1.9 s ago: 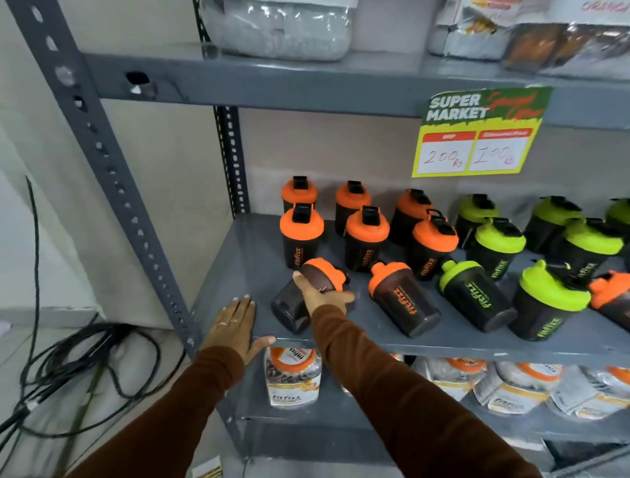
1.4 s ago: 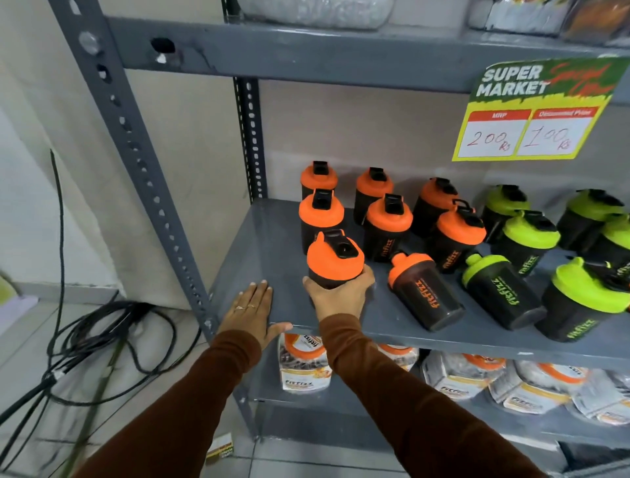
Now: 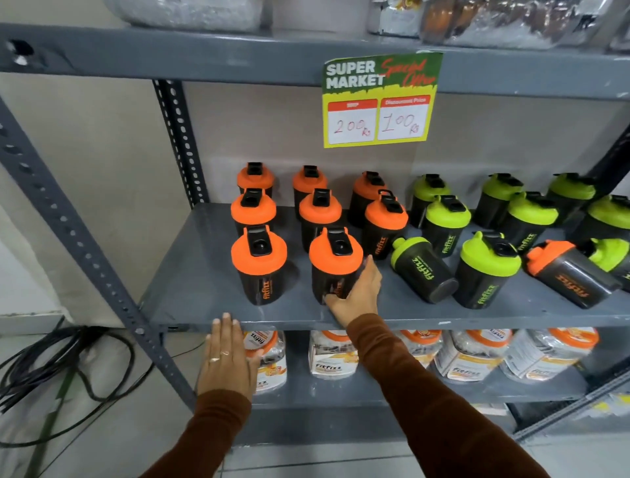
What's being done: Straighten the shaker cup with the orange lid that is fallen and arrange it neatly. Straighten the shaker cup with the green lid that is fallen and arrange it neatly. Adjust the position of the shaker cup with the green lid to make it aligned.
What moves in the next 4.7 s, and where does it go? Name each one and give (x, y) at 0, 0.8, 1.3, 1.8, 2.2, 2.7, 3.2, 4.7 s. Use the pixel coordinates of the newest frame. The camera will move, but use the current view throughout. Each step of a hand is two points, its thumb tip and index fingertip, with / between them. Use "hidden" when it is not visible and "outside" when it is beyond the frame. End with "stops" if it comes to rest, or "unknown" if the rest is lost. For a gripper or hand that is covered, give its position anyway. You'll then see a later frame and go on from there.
black shaker cup with green lid: (424, 268) (448, 233) (547, 244) (531, 261) (531, 261) (531, 261) (531, 261) (541, 259)
black shaker cup with orange lid: (571, 273) (571, 273) (571, 273) (552, 262) (568, 263) (498, 227) (403, 263) (411, 262)
left hand: (259, 338)/(235, 334) (414, 312)/(375, 318) (439, 313)/(378, 304) (439, 315)/(377, 302) (436, 315)/(378, 307) (401, 308)/(363, 319) (383, 327)/(362, 314) (553, 278)/(513, 275)
right hand: (327, 297)/(368, 257) (428, 244)/(478, 206) (521, 255)/(562, 228) (559, 279)/(590, 230) (584, 287)/(610, 249) (479, 251)/(536, 206) (397, 291)/(430, 256) (616, 278)/outside

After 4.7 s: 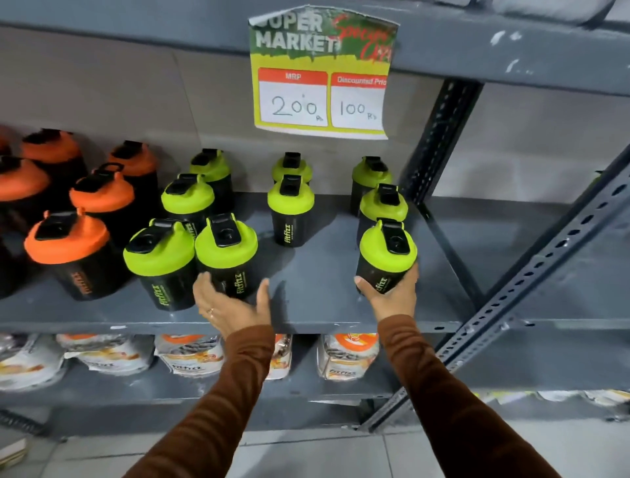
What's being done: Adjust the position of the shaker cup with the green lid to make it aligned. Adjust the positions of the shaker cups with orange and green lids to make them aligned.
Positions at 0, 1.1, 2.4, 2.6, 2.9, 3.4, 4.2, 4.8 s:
black shaker cup with green lid: (228, 256) (295, 259) (295, 266) (296, 265) (306, 269) stops
black shaker cup with green lid: (386, 256) (393, 263) (398, 272) stops
black shaker cup with green lid: (163, 264) (163, 264) (163, 264) (163, 264) (163, 264) (166, 265) (174, 266) (177, 267)
left hand: (265, 278)/(211, 274) (310, 302)/(281, 270) (309, 309)/(282, 278) (310, 309)/(282, 277) (267, 314)/(243, 278) (110, 288)/(34, 273) (92, 303)/(79, 265) (87, 312)/(79, 272)
right hand: (354, 279)/(404, 251) (367, 302)/(403, 268) (370, 314)/(398, 282) (369, 312)/(407, 274) (320, 320)/(369, 290) (154, 309)/(205, 260) (152, 303)/(192, 282) (149, 310)/(191, 283)

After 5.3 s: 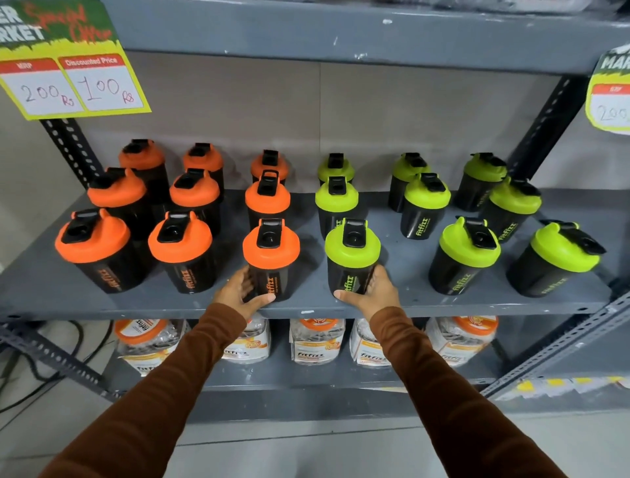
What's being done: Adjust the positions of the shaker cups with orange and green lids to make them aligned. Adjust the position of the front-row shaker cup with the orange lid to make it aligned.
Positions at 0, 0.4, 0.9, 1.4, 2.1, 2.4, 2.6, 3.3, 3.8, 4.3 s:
left hand: (273, 299)/(255, 267) (272, 299)/(255, 267) (201, 301)/(186, 290) (133, 286)/(101, 259) (118, 298)/(106, 279) (117, 298)/(104, 278) (117, 305)/(103, 276) (110, 303)/(102, 278) stops
right hand: (331, 296)/(356, 273) (334, 296)/(357, 274) (245, 307)/(259, 264) (176, 291)/(220, 249) (170, 296)/(203, 267) (166, 300)/(202, 271) (172, 306)/(209, 266) (175, 304)/(203, 277) stops

